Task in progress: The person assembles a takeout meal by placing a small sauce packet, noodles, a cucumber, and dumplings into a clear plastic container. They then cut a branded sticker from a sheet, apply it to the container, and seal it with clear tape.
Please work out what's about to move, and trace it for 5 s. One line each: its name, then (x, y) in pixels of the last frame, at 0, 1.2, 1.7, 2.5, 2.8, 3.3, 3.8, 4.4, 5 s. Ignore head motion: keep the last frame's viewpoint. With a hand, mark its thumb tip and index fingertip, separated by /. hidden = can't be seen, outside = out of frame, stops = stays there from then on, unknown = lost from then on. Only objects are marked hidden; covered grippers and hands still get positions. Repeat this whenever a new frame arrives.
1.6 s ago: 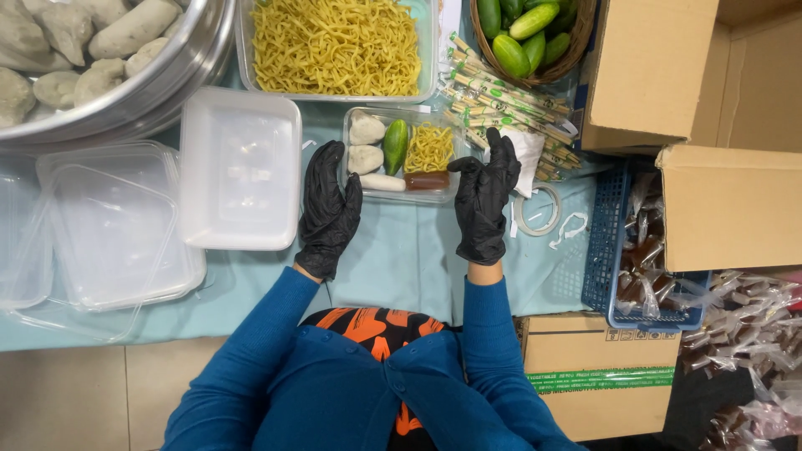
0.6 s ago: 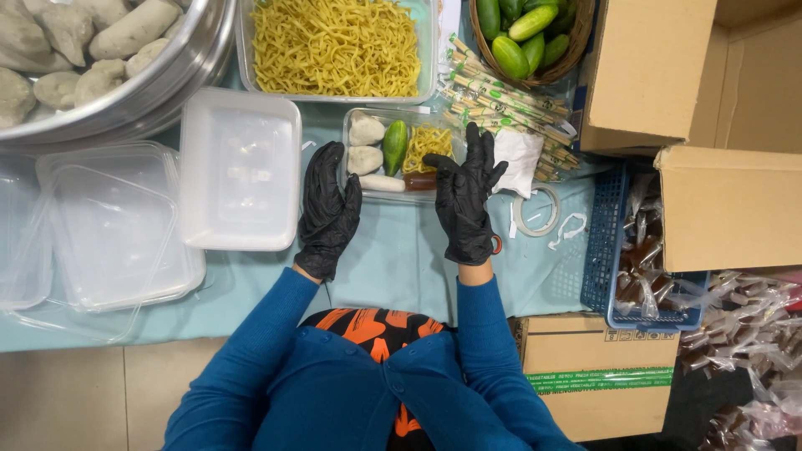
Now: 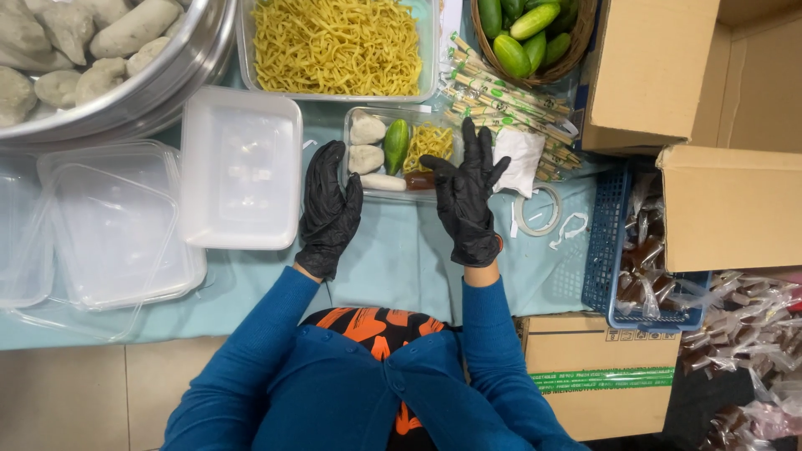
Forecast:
left hand: (358, 174)/(339, 146) (357, 174)/(337, 147) (374, 160)/(335, 147) (373, 174)/(339, 146) (363, 176)/(337, 148) (368, 168)/(331, 144) (359, 173)/(330, 147) (372, 169)/(336, 146) (379, 161)/(341, 148)
right hand: (434, 169)/(421, 156) (440, 157)/(433, 138) (445, 155)/(441, 134) (440, 151)/(436, 129) (429, 159)/(424, 142) (422, 174)/(415, 158) (448, 162)/(443, 147) (452, 153)/(455, 137) (445, 155)/(441, 133)

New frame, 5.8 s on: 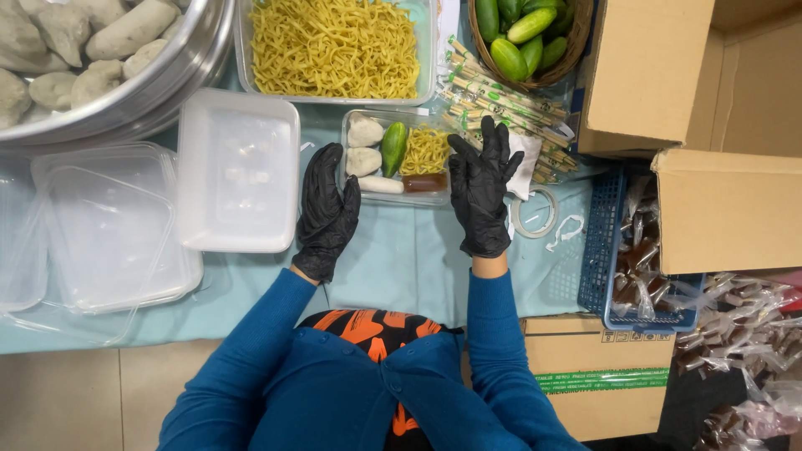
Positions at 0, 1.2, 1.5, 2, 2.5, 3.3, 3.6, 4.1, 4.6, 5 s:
left hand: (366, 165)/(342, 149) (360, 180)/(339, 155) (360, 181)/(337, 151) (370, 173)/(331, 147) (356, 176)/(336, 149) (367, 165)/(330, 149) (362, 171)/(333, 147) (366, 175)/(333, 149) (358, 179)/(333, 154) (361, 171)/(337, 149)
right hand: (453, 155)/(450, 136) (435, 147)/(438, 140) (453, 141)/(457, 135) (466, 135)/(464, 129) (456, 139)/(457, 130) (480, 135)/(472, 132) (454, 146)/(458, 139) (452, 145)/(447, 140) (462, 135)/(453, 131) (461, 133)/(455, 126)

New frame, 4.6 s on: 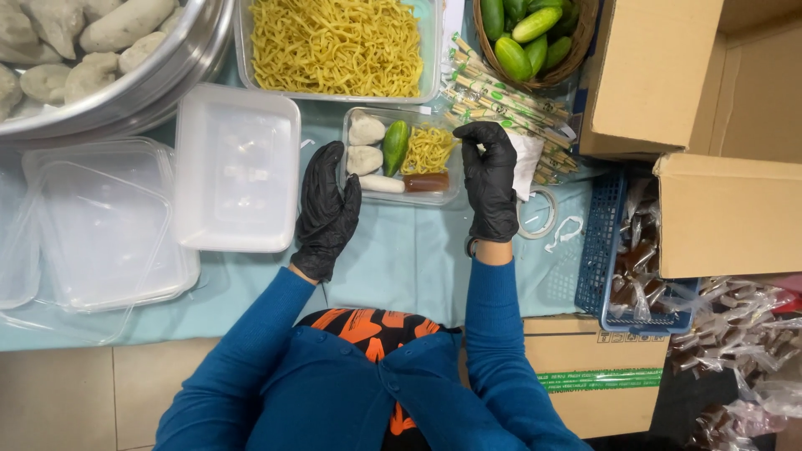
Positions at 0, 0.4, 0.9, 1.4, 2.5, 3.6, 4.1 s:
left hand: (361, 176)/(336, 150) (365, 168)/(341, 145) (368, 162)/(340, 146) (372, 168)/(336, 143) (371, 170)/(339, 144) (360, 175)/(344, 144) (359, 175)/(344, 145)
right hand: (468, 134)/(460, 130) (468, 133)/(462, 125) (466, 140)/(455, 124) (453, 146)/(448, 126) (439, 151)/(433, 132) (447, 158)/(449, 160) (447, 160)/(449, 165)

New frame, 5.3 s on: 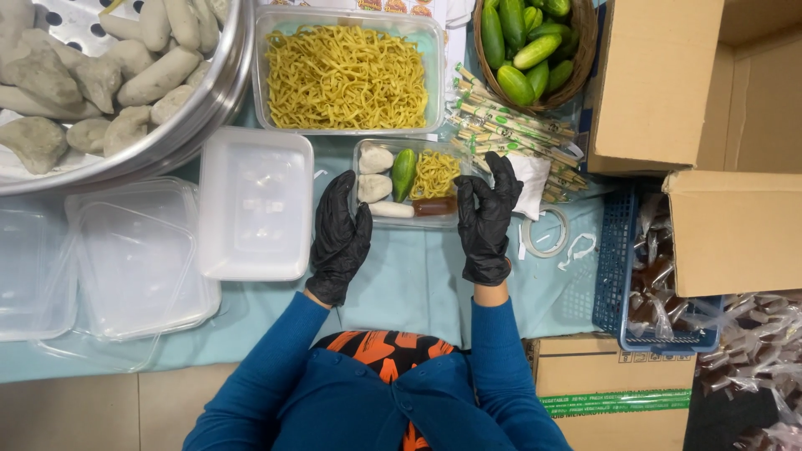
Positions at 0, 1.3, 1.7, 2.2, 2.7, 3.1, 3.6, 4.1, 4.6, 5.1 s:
clear plastic container lid: hidden hidden hidden (448, 192) (510, 185) (424, 203) (422, 196) (420, 187) (415, 186) (421, 184)
left hand: (367, 203)/(350, 176) (366, 204)/(349, 178) (367, 201)/(343, 176) (351, 193)/(343, 183) (363, 196)/(356, 178) (352, 200)/(347, 183) (352, 201)/(344, 178) (361, 202)/(350, 174) (365, 200)/(350, 172) (376, 195)/(361, 167)
right hand: (461, 185)/(458, 180) (478, 179)/(481, 166) (474, 186)/(476, 179) (477, 189)/(483, 178) (538, 190)/(582, 167) (378, 217)/(378, 195) (385, 219)/(383, 197) (468, 201)/(484, 177) (464, 191)/(480, 165) (470, 194)/(482, 160)

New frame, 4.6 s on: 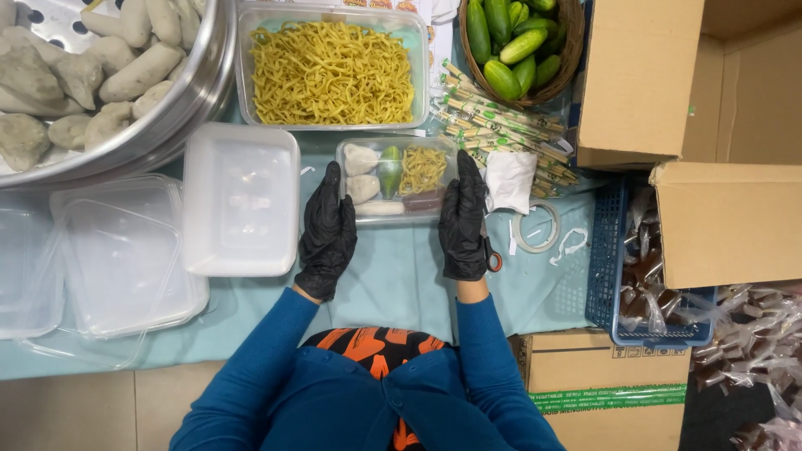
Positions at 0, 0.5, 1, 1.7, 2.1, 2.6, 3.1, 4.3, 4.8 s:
clear plastic meal container with food: (396, 179) (403, 179) (405, 181) (443, 193) stops
clear plastic container lid: (397, 179) (403, 180) (404, 182) (449, 191) stops
sheet of round branded stickers: (381, 4) (381, 4) (381, 4) (381, 4) (381, 4) outside (510, 177) (392, 200) (381, 185)
left hand: (352, 195)/(337, 168) (363, 190)/(348, 162) (367, 199)/(345, 168) (339, 187)/(334, 156) (334, 185)/(332, 158) (332, 185)/(335, 161) (347, 192)/(354, 171) (357, 215)/(354, 193) (339, 207)/(340, 182)
right hand: (450, 185)/(466, 159) (457, 188)/(468, 154) (447, 179)/(458, 160) (466, 84)/(465, 63) (442, 41)/(442, 4) outside (589, 123)/(574, 93) (480, 257)/(495, 237) (493, 256)/(504, 239)

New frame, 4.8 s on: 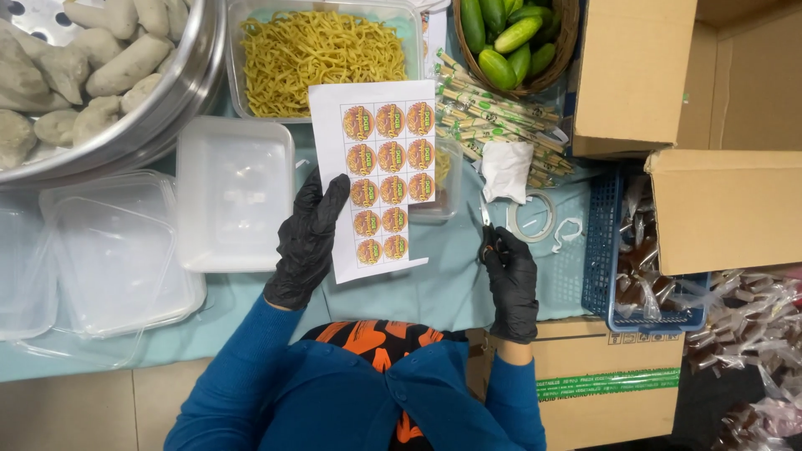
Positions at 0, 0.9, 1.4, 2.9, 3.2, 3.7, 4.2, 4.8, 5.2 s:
black and orange scissors: (487, 233) (453, 257) (420, 245) stops
left hand: (333, 200)/(334, 175) (330, 195)/(325, 169) (323, 190)/(323, 168) (300, 198)/(314, 171) (303, 203)/(310, 174) (311, 207)/(306, 174) (325, 214)/(312, 181) (345, 213)/(334, 184) (353, 214)/(349, 190)
right hand: (488, 247)/(499, 230) (430, 281)/(447, 229) (419, 274)/(415, 250) (422, 274)/(424, 233) (421, 273)/(421, 237) (416, 268)/(408, 257) (416, 270)/(411, 246) (417, 264)/(411, 240) (417, 262)/(419, 237)

